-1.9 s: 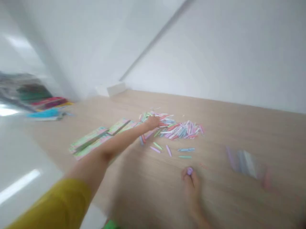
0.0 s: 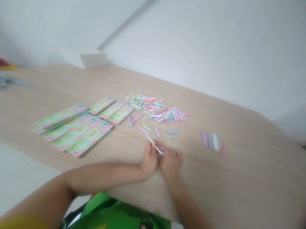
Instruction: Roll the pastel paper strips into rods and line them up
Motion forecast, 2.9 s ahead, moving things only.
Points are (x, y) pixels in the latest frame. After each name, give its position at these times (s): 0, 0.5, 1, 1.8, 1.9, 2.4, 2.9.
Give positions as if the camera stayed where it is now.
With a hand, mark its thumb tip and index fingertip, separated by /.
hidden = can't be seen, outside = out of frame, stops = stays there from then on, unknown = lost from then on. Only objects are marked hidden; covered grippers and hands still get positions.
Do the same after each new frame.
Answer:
purple pen barrel: (162, 153) (167, 154) (166, 157) (172, 159) (172, 159) (176, 158) (176, 159)
thin white pen refill: (153, 142) (165, 150) (163, 152) (169, 154) (169, 154) (170, 153) (169, 150)
left hand: (156, 142)/(157, 145) (167, 153)/(168, 152) (165, 154)/(167, 155) (170, 151)/(168, 155) (171, 150)/(166, 155) (174, 154)/(172, 155) (170, 147)/(172, 150)

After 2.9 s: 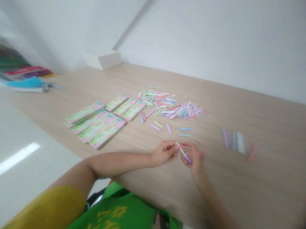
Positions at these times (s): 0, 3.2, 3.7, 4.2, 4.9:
purple pen tip section: hidden hidden (169, 86) (173, 131) (169, 147)
left hand: (181, 147)/(184, 150) (155, 93)/(155, 92) (171, 87)/(170, 74) (174, 130)/(172, 130) (167, 147)/(167, 144)

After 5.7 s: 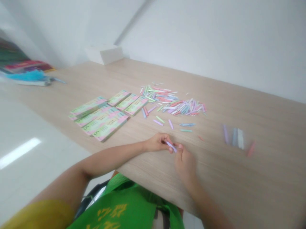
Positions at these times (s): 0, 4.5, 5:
purple pen tip section: (171, 146) (162, 114) (162, 114)
left hand: (173, 151)/(171, 146) (160, 100)/(160, 101) (155, 103)/(156, 104)
right hand: (179, 146)/(174, 146) (240, 154)/(224, 162) unknown

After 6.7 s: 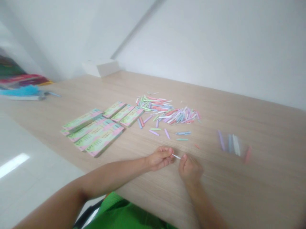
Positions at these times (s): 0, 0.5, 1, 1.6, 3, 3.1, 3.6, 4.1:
thin white pen refill: (176, 156) (178, 158) (176, 159) (175, 155) (209, 160) (211, 162) (199, 157) (174, 154)
purple pen tip section: (157, 123) (157, 123) (157, 123) (157, 123) hidden hidden (175, 136) (162, 142)
left hand: (173, 151)/(173, 156) (172, 155)/(172, 158) (172, 154)/(172, 158) (174, 152)/(174, 151) (161, 124)/(157, 122) (160, 124)/(158, 122) (174, 133)/(172, 131) (162, 138)/(161, 139)
right hand: (185, 155)/(184, 162) (185, 156)/(183, 164) (185, 157)/(184, 165) (179, 154)/(177, 159) (219, 158)/(200, 156) (221, 159)/(202, 154) (207, 154)/(194, 161) (180, 151)/(181, 160)

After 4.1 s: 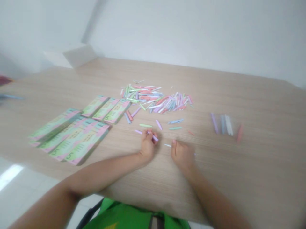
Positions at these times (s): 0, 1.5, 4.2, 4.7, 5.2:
purple pen barrel: (191, 154) (176, 157) (180, 165) stops
purple pen tip section: (153, 136) (169, 144) (173, 162) (171, 158) (172, 157)
left hand: (153, 132)/(152, 132) (175, 149)/(169, 136) (174, 159)/(172, 156) (169, 158)/(172, 146) (174, 165)/(173, 148)
right hand: (174, 141)/(175, 150) (186, 142)/(170, 143) (182, 147)/(170, 143) (178, 149)/(172, 142) (178, 146)/(168, 151)

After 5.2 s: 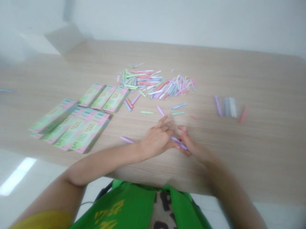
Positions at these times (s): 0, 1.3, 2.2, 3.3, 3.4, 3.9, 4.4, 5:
purple pen barrel: (184, 146) (194, 126) (189, 123) (194, 125) (195, 126) (192, 123) (189, 123) (190, 120)
purple pen tip section: (176, 141) (178, 134) (177, 133) (180, 134) (181, 135) (177, 134) (171, 132) (177, 127)
left hand: (178, 147)/(176, 132) (176, 141)/(177, 142) (180, 140)/(177, 141) (181, 140)/(179, 144) (181, 140)/(178, 146) (179, 135)/(176, 141) (173, 132)/(171, 138) (174, 132)/(171, 138)
right hand: (182, 130)/(171, 135) (184, 130)/(180, 131) (179, 129)/(180, 135) (182, 129)/(184, 134) (182, 128)/(186, 135) (180, 128)/(179, 131) (178, 131)/(177, 126) (179, 124)/(179, 129)

